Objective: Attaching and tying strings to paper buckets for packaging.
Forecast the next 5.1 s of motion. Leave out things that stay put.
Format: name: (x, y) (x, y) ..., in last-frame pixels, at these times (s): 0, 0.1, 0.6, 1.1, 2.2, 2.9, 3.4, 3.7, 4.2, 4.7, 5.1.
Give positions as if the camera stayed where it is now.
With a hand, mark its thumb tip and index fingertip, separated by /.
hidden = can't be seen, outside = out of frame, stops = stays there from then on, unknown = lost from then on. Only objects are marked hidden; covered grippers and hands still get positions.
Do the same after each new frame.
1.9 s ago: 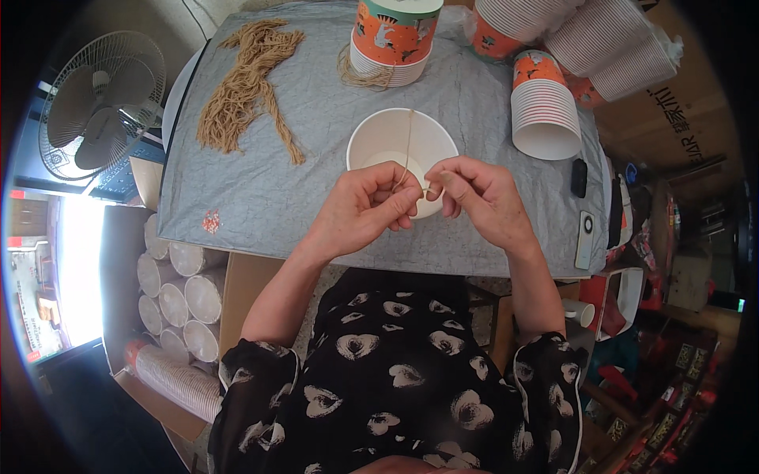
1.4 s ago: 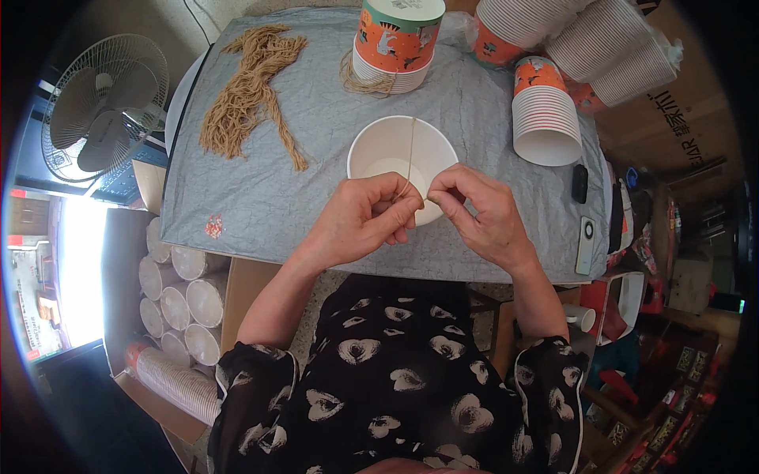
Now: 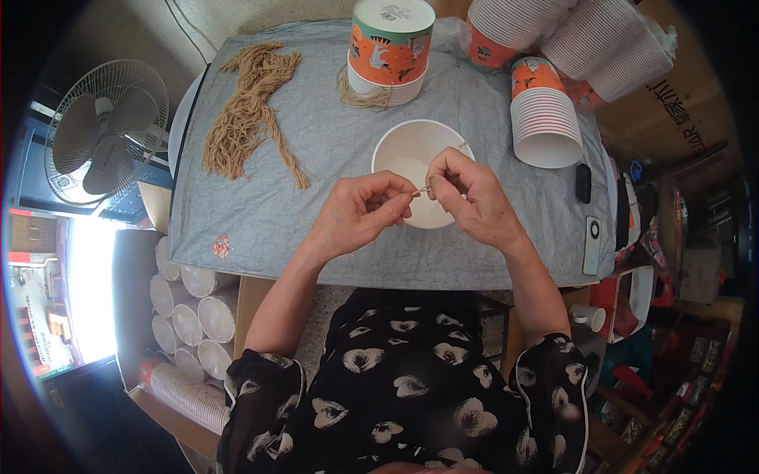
right hand: (434, 183)/(438, 186) (430, 176)/(431, 183) (421, 172)/(419, 178) (416, 176)/(413, 183) (421, 204)/(420, 193) (423, 201)/(422, 196) (428, 192)/(426, 195) (431, 190)/(425, 193) (428, 199)/(422, 202) (425, 204)/(425, 208) (436, 195)/(428, 197)

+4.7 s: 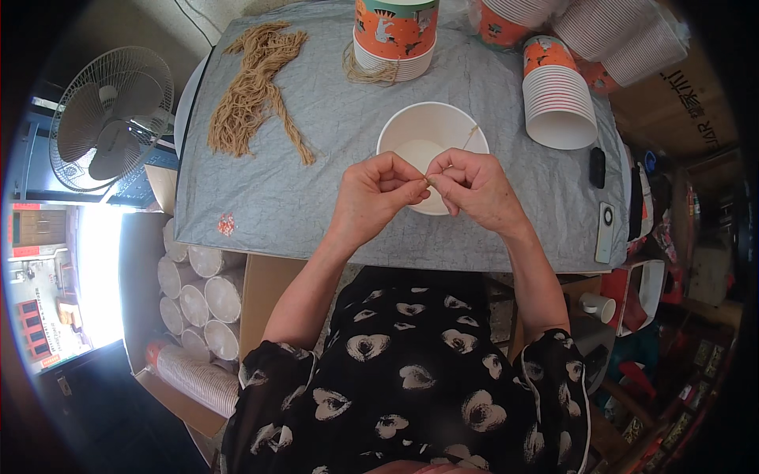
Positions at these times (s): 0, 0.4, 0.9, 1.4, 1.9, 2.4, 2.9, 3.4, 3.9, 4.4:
left hand: (423, 183)/(418, 181) (420, 178)/(417, 173) (420, 178)/(418, 168) (422, 179)/(420, 170) (421, 181)/(419, 175) (420, 176)/(417, 171) (420, 177)/(417, 171) (421, 175)/(422, 172) (418, 180)/(428, 185) (433, 172)/(435, 175)
right hand: (432, 178)/(433, 182) (444, 170)/(435, 171) (437, 168)/(432, 171) (439, 169)/(433, 173) (435, 172)/(431, 173) (439, 165)/(435, 166) (446, 158)/(444, 166) (436, 168)/(439, 175) (440, 164)/(445, 172) (448, 171)/(448, 170)

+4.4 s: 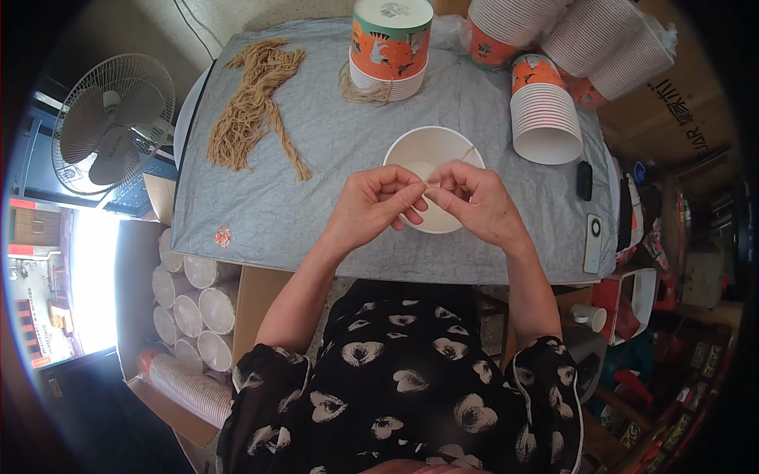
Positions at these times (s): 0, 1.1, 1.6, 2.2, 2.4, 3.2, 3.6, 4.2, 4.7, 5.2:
orange printed paper bucket: (434, 166) (456, 119) outside outside outside (391, 29) (389, 31) (387, 32) (390, 38) (397, 40)
piece of jute string: (427, 184) hidden (372, 24) (365, 42) (366, 59) (365, 85) (365, 89) (351, 91) (350, 82) (353, 76)
left hand: (422, 187)/(424, 191) (388, 147)/(400, 143) outside (330, 24)/(336, 12) (330, 37)/(338, 25) (358, 66)/(353, 70) (359, 68)/(353, 73) (337, 67)/(340, 71) (349, 48)/(347, 56) (352, 47)/(353, 58)
right hand: (436, 186)/(436, 186) (497, 170)/(523, 100) (495, 8)/outside outside outside (388, 34)/outside (386, 41)/outside (391, 43)/outside (411, 51)/(392, 1) (411, 50)/(391, 2)

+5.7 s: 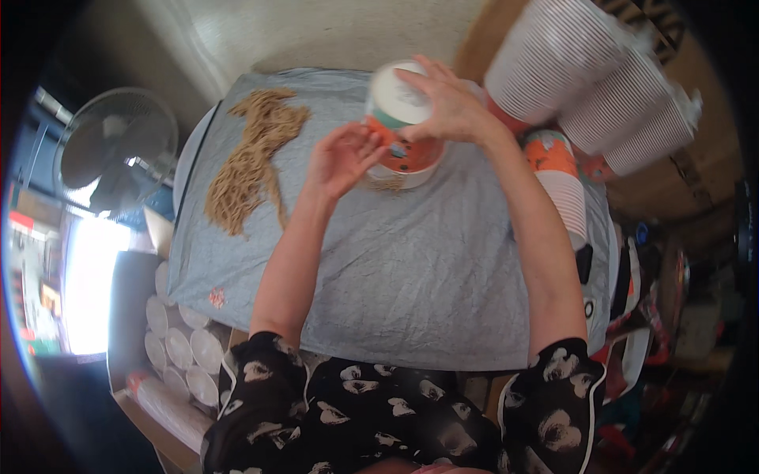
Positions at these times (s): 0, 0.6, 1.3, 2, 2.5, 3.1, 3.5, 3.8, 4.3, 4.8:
orange printed paper bucket: hidden (550, 233) (545, 233) (495, 314) (436, 323) (422, 328) (423, 329) (420, 320) (423, 329) (448, 330)
left hand: (344, 124)/(358, 118) (433, 203)/(429, 198) (518, 227)/(516, 222) (462, 267)/(462, 264) (407, 293)/(416, 278) (403, 289)/(409, 282) (402, 289)/(406, 285) (401, 289)/(405, 287) (401, 290)/(404, 289) (341, 280)/(364, 282)
right hand: (408, 134)/(398, 72) (572, 241)/(580, 239) (569, 242)/(574, 241) (505, 368)/(542, 278) (432, 373)/(487, 298) (414, 379)/(474, 315) (413, 379)/(474, 319) unknown

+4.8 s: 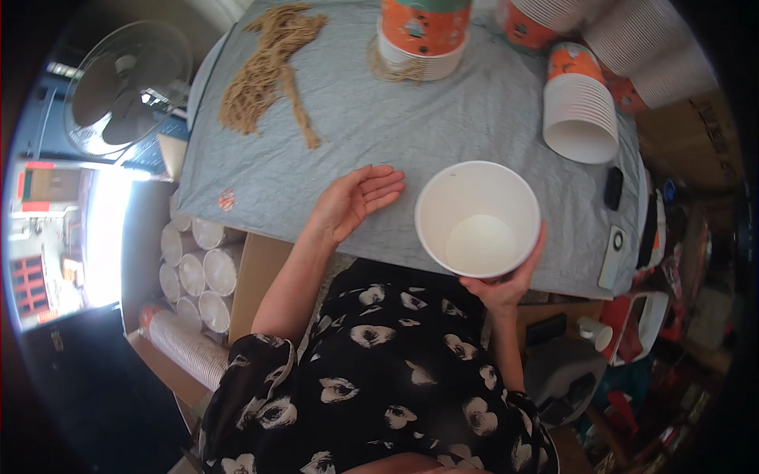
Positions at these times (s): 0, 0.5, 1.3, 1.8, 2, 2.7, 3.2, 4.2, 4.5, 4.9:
orange printed paper bucket: (478, 220) (477, 182) (468, 162) (464, 146) stops
piece of jute string: hidden hidden hidden hidden hidden hidden hidden hidden (488, 227) (469, 246)
left hand: (364, 165)/(388, 170) (219, 195)/(223, 193) (298, 156)/(296, 151) (330, 150)/(325, 152) (356, 198)/(353, 197) (377, 193)/(372, 192) (289, 128)/(286, 126) (314, 174)/(318, 171) (402, 251)/(406, 242) (461, 246)/(468, 230)
right hand: (457, 278)/(540, 222) (456, 229)/(527, 199) (481, 225)/(498, 201) (455, 238)/(456, 224) (429, 239)/(414, 220) (424, 245)/(415, 247) (575, 225)/(564, 223) (527, 214)/(518, 217) (496, 226)/(486, 228) (470, 255)/(464, 255)

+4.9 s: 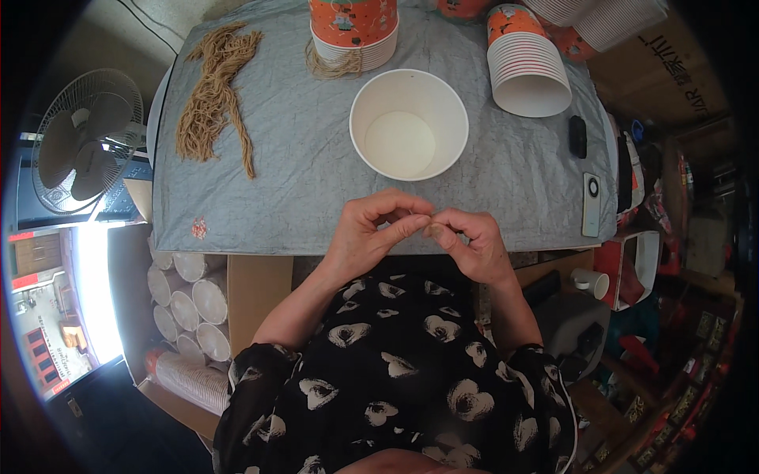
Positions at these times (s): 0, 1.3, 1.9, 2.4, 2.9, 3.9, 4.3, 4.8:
orange printed paper bucket: (408, 124) (409, 158) (415, 162) (418, 160) (419, 160) (395, 130) (389, 109) (392, 107)
piece of jute string: (432, 220) (426, 207) (416, 216) (417, 214) (418, 213) (411, 173) (409, 141) (423, 140)
left hand: (423, 223)/(427, 205) (383, 223)/(390, 211) (388, 229)/(395, 218) (396, 230)/(405, 214) (403, 231)/(410, 214) (396, 186)/(401, 175) (394, 152)/(401, 147) (412, 152)/(417, 149)
right hand: (435, 229)/(429, 231) (438, 198)/(438, 203) (427, 210)/(429, 213) (428, 209)/(429, 212) (426, 210)/(427, 214) (422, 180)/(419, 163) (413, 169)/(426, 154) (421, 154)/(429, 147)

